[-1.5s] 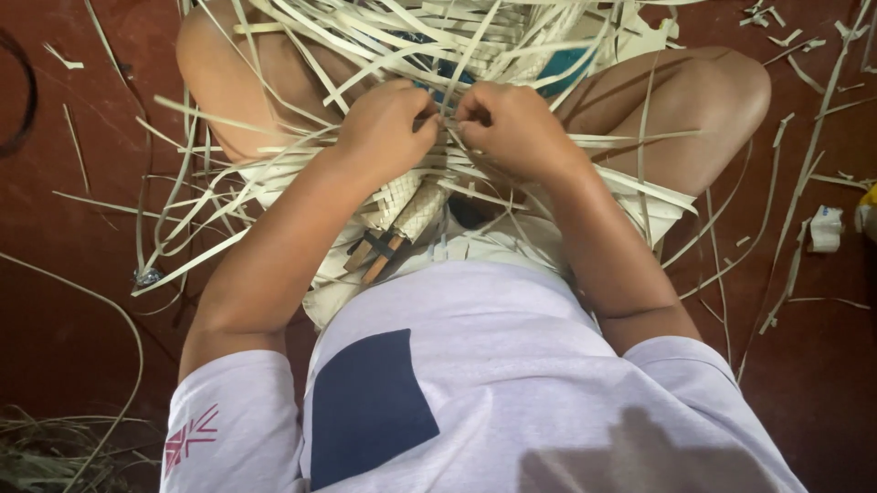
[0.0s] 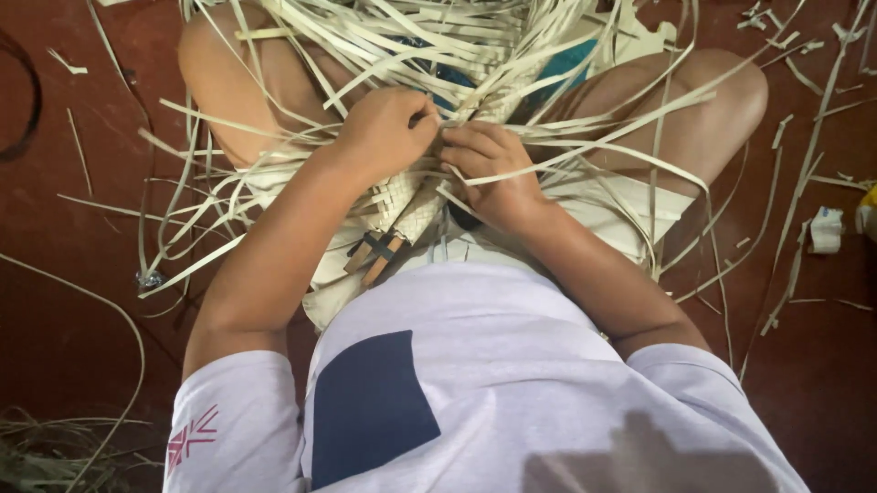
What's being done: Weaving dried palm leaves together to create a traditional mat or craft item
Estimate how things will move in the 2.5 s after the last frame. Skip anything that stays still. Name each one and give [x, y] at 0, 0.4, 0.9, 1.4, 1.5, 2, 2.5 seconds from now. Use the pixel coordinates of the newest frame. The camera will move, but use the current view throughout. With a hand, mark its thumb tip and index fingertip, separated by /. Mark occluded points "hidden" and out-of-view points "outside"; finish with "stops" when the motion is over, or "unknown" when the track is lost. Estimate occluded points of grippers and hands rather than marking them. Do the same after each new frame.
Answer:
left hand: [434, 122]/[425, 127] [436, 122]/[432, 121] [440, 122]/[435, 120] [443, 126]/[432, 127] [443, 124]/[434, 122] [445, 129]/[434, 125] [451, 126]/[440, 132]
right hand: [446, 169]/[444, 153] [459, 153]/[461, 134] [467, 90]/[470, 89] [476, 117]/[482, 113] [474, 121]/[481, 115] [466, 143]/[474, 134] [516, 240]/[526, 230]

